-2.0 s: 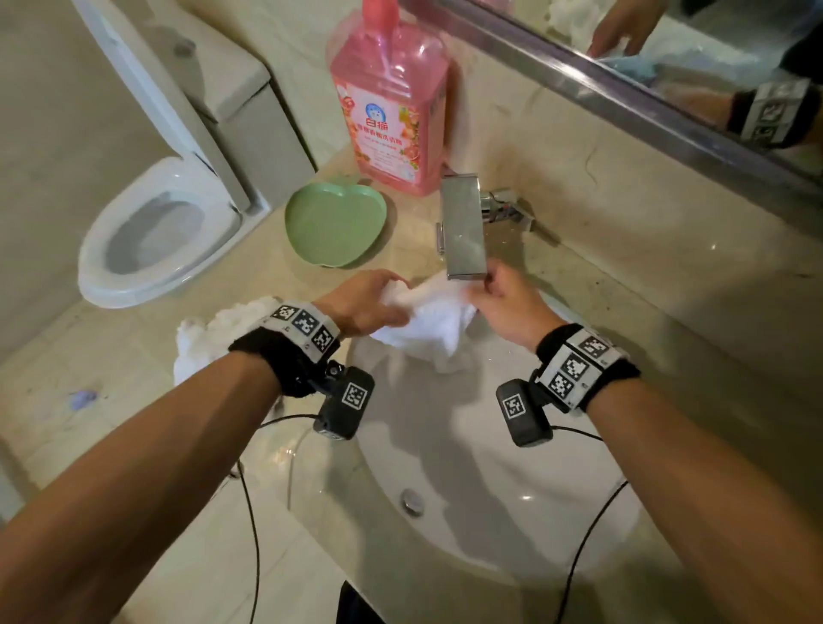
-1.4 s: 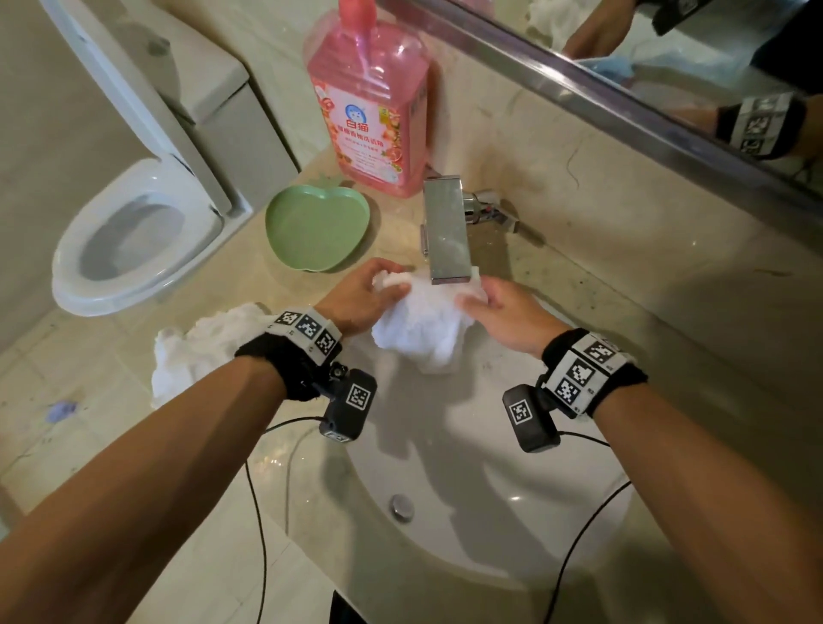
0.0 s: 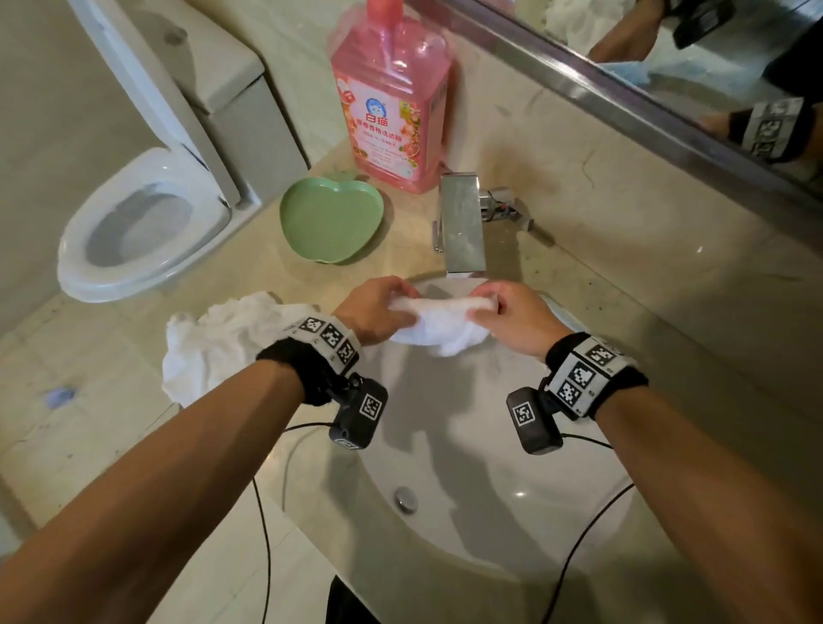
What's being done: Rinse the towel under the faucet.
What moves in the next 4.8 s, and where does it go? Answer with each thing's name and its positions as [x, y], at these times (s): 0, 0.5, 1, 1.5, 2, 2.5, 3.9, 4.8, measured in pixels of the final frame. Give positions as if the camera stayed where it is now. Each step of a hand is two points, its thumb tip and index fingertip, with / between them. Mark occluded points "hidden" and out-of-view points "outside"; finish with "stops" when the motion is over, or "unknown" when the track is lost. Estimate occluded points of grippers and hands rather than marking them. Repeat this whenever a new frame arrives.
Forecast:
small white towel with red flower: [442, 323] [480, 317] [435, 317] [440, 310] [475, 319] [440, 313] [460, 308] [469, 302]
left hand: [412, 317]/[417, 299] [448, 282]/[455, 270] [401, 296]/[399, 291] [416, 310]/[405, 294] [460, 281]/[464, 282] [414, 337]/[422, 293] [457, 319]/[454, 299] [446, 301]/[455, 285]
right hand: [469, 316]/[467, 299] [526, 320]/[511, 295] [479, 307]/[462, 290] [463, 309]/[462, 294] [499, 302]/[495, 278] [466, 317]/[445, 294] [454, 328]/[459, 297] [479, 307]/[473, 275]

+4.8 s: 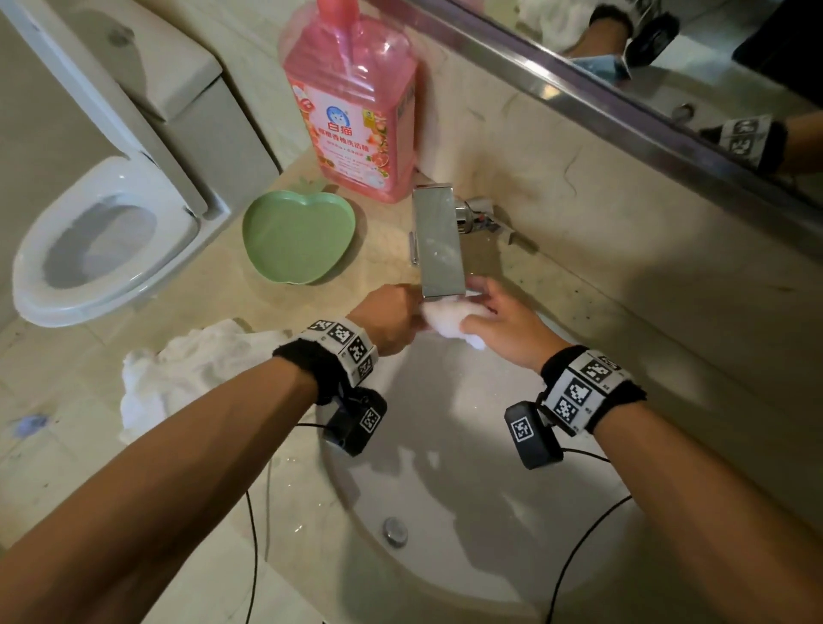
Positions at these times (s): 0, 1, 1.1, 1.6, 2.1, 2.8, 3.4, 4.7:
small white towel with red flower: [451, 319] [405, 322] [406, 323] [456, 326] [441, 333] [452, 333] [432, 322] [445, 335]
left hand: [427, 318]/[437, 300] [386, 321]/[386, 309] [391, 326]/[389, 304] [448, 347]/[445, 310] [436, 341]/[440, 313] [440, 332]/[437, 317] [421, 347]/[405, 308] [421, 298]/[427, 298]
right hand: [462, 325]/[453, 291] [433, 324]/[437, 328] [435, 319]/[433, 323] [461, 343]/[457, 303] [430, 356]/[444, 311] [456, 337]/[449, 318] [433, 332]/[435, 301] [492, 317]/[473, 312]

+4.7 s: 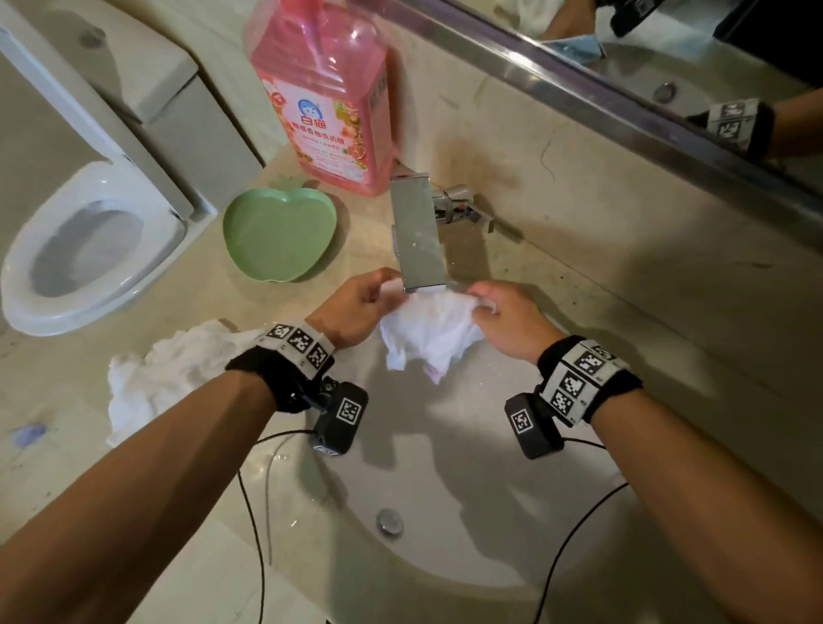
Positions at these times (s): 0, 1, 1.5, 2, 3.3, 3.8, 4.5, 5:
small white towel with red flower: [431, 327] [412, 326] [442, 314] [424, 318] [391, 320] [433, 327] [399, 328] [435, 311]
left hand: [404, 291]/[411, 290] [397, 321]/[403, 306] [427, 318]/[433, 298] [413, 324]/[409, 303] [389, 320]/[401, 314] [410, 297]/[391, 293] [389, 345]/[378, 293] [413, 317]/[422, 287]
right hand: [477, 307]/[458, 302] [425, 322]/[416, 306] [448, 331]/[448, 309] [405, 346]/[420, 321] [396, 345]/[393, 310] [467, 305]/[466, 286] [406, 310]/[396, 299] [446, 344]/[453, 313]

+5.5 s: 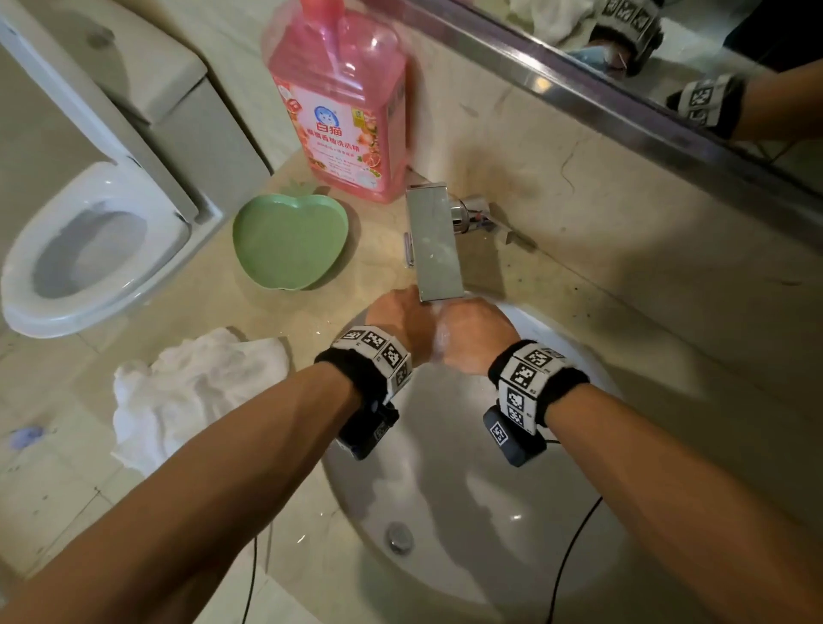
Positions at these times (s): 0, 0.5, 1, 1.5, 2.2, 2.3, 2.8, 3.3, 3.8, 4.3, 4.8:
small white towel with red flower: [438, 335] [442, 323] [423, 330] [435, 328] [441, 341] [439, 337] [405, 329] [438, 331] [443, 325] [451, 325] [405, 336]
left hand: [434, 325]/[426, 316] [447, 327]/[445, 309] [421, 337]/[417, 318] [418, 302]/[406, 288] [432, 357]/[426, 313] [411, 357]/[421, 334] [404, 338]/[402, 309] [454, 375]/[445, 337] [431, 321]/[421, 313] [441, 337]/[434, 322] [413, 346]/[402, 309]
right hand: [434, 346]/[439, 334] [441, 338]/[439, 324] [427, 351]/[437, 313] [443, 343]/[443, 320] [473, 337]/[436, 322] [460, 355]/[435, 327] [423, 343]/[426, 340] [448, 345]/[432, 305] [427, 352]/[421, 322] [446, 343]/[443, 332] [418, 337]/[413, 313]

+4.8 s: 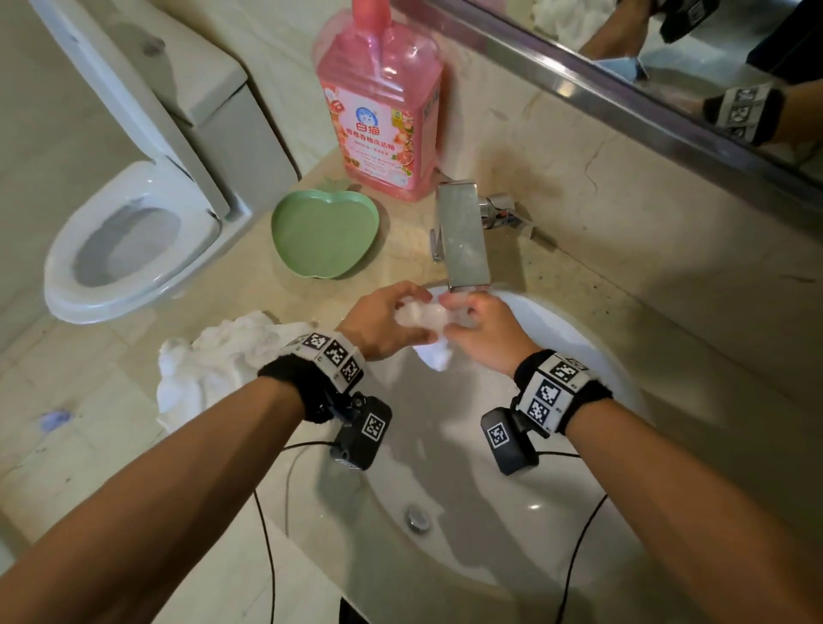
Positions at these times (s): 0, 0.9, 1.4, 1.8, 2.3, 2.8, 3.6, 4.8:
small white towel with red flower: [430, 325] [470, 320] [468, 320] [436, 343] [467, 335] [459, 329] [461, 316] [468, 318]
left hand: [438, 334]/[428, 299] [473, 343]/[464, 326] [420, 313]/[400, 341] [433, 313]/[436, 330] [461, 346]/[442, 279] [450, 287]/[429, 280] [461, 354]/[465, 302] [471, 318]/[474, 306]
right hand: [442, 327]/[437, 304] [480, 291]/[483, 294] [519, 273]/[511, 272] [422, 356]/[435, 318] [496, 318]/[478, 309] [497, 313]/[477, 287] [480, 313]/[471, 291] [463, 336]/[463, 325]

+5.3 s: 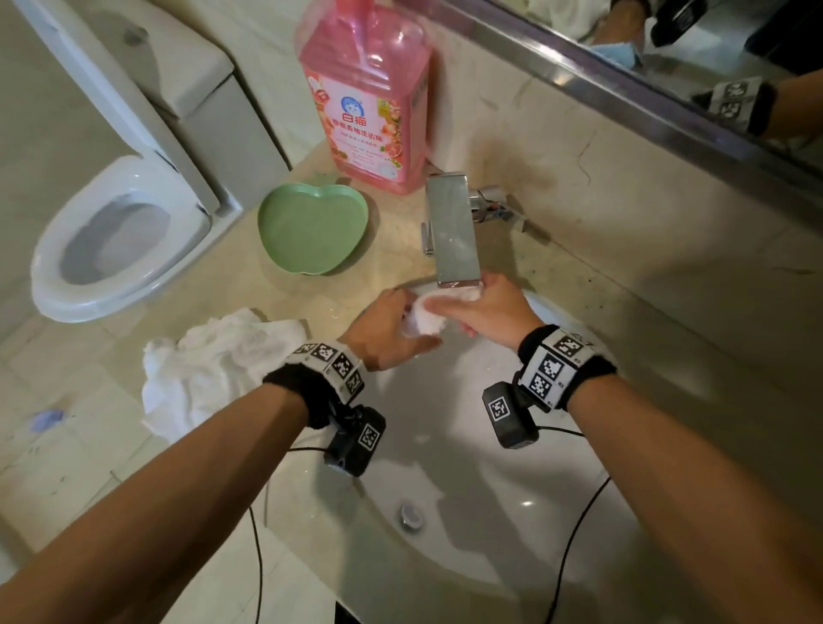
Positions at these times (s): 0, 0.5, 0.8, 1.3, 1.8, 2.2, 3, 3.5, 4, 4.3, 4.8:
small white towel with red flower: [435, 313] [432, 332] [452, 328] [439, 322] [422, 314] [457, 318] [448, 307] [454, 320] [461, 309] [438, 320] [430, 321]
left hand: [442, 335]/[429, 297] [426, 301]/[432, 301] [452, 306]/[451, 295] [434, 291]/[424, 295] [398, 297]/[389, 288] [431, 298]/[439, 301] [449, 343]/[441, 311] [449, 324]/[446, 309] [459, 321]/[464, 297] [423, 313]/[435, 284] [421, 303]/[408, 304]
right hand: [427, 303]/[443, 292] [436, 295]/[439, 286] [455, 294]/[456, 286] [465, 297]/[449, 292] [449, 314]/[446, 286] [497, 306]/[482, 300] [447, 319]/[445, 296] [441, 344]/[447, 323] [451, 323]/[458, 308] [431, 334]/[431, 301] [440, 310]/[456, 303]

